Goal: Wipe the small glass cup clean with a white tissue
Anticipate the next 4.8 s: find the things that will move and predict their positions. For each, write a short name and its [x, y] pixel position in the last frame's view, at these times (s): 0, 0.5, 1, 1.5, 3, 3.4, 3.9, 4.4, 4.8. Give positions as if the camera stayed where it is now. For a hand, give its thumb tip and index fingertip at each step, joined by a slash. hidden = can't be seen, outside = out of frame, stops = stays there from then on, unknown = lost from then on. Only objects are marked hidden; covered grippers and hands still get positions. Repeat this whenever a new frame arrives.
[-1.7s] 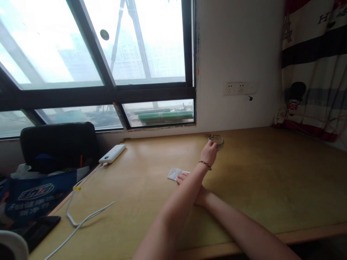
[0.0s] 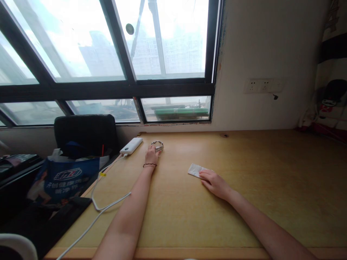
white tissue: [197, 171] [197, 171] [197, 171] [201, 173] [143, 176] [146, 174] stops
left hand: [160, 151]/[157, 147] [156, 151]/[156, 146] [157, 150]/[160, 145] [181, 156]/[185, 151] [158, 171]/[156, 165] [182, 168]/[184, 160] [211, 167]/[212, 168] [206, 167]/[212, 173] [207, 168]/[212, 174]

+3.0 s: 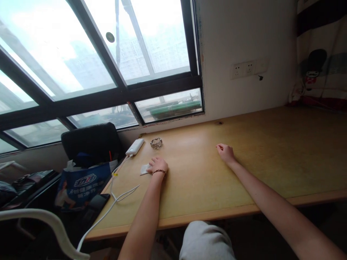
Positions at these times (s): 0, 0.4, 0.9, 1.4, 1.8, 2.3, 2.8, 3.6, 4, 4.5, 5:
left hand: [161, 163]/[160, 159] [182, 157]/[182, 150] [206, 151]/[207, 152] [202, 152]/[208, 156] stops
right hand: [218, 146]/[216, 147] [215, 145]/[213, 149] [201, 148]/[199, 154] [194, 157]/[199, 166] [193, 158]/[199, 166] [193, 158]/[198, 165] [194, 158]/[199, 166] [194, 158]/[198, 165] [194, 158]/[198, 166] [193, 158]/[197, 165] [194, 158]/[200, 166]

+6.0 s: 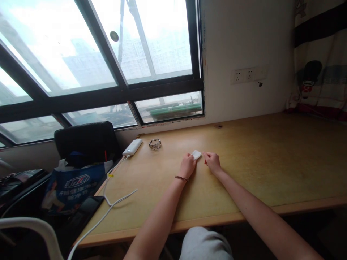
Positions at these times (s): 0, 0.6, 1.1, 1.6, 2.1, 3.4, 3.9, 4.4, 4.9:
white tissue: [195, 156] [199, 157] [200, 158] [201, 157] [201, 155] [202, 154] [201, 154] [204, 146] [197, 151]
left hand: [196, 159]/[195, 160] [200, 155]/[202, 157] [201, 157]/[201, 155] [201, 156]/[201, 154] [193, 154]/[194, 152] [194, 153]/[193, 154] [193, 152]/[192, 154] [200, 155]/[199, 152] [196, 154]/[195, 149]
right hand: [204, 152]/[205, 162] [200, 154]/[200, 155] [202, 153]/[200, 155] [202, 152]/[201, 152] [209, 149]/[209, 150] [208, 150]/[207, 150] [208, 150]/[207, 150] [209, 149]/[210, 145] [207, 150]/[205, 147]

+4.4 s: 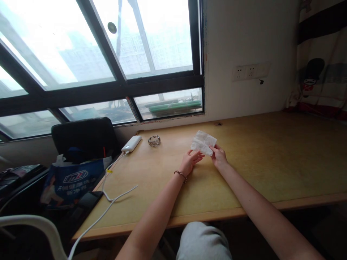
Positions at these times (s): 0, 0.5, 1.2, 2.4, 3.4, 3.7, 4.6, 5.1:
small glass cup: [154, 141] [154, 141] [154, 141] [153, 141] [178, 140] [198, 148] [191, 147] [199, 151]
white tissue: [204, 143] [197, 147] [199, 151] [206, 152] [204, 150] [202, 154] stops
left hand: [200, 152]/[199, 149] [195, 150]/[195, 146] [193, 150]/[194, 150] [161, 145]/[162, 142] [180, 149]/[177, 145] [196, 158]/[196, 154] [192, 152]/[192, 153] [201, 160]/[200, 152]
right hand: [209, 146]/[210, 142] [207, 146]/[204, 144] [206, 148]/[207, 146] [209, 151]/[209, 150] [207, 147]/[205, 150] [201, 151]/[200, 152] [211, 144]/[201, 148] [200, 154]/[200, 154]

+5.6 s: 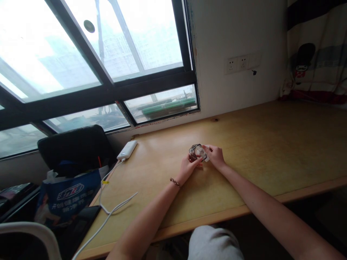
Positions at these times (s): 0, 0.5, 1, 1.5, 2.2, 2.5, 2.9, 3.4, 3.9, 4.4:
white tissue: [203, 153] [202, 153] [203, 154] [202, 155] [200, 158] [200, 163] [204, 158] stops
left hand: [202, 160]/[200, 156] [198, 157]/[196, 154] [204, 163]/[200, 155] [202, 160]/[200, 158] [191, 155]/[194, 163] [193, 154]/[193, 162] [202, 162]/[198, 150] [199, 158]/[201, 152] [190, 152]/[199, 153] [201, 160]/[202, 154]
right hand: [204, 146]/[205, 154] [201, 149]/[200, 145] [201, 151]/[204, 156] [201, 151]/[203, 156] [199, 152]/[202, 159] [197, 159]/[197, 159] [202, 149]/[201, 155] [201, 150]/[202, 153] stops

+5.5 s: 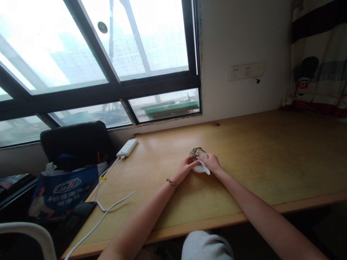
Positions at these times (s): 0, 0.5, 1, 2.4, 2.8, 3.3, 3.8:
left hand: [199, 161]/[201, 155] [191, 155]/[197, 161] [187, 154]/[197, 164] [195, 162]/[196, 162] [200, 163]/[196, 153] [197, 161]/[194, 157] [197, 160]/[195, 155]

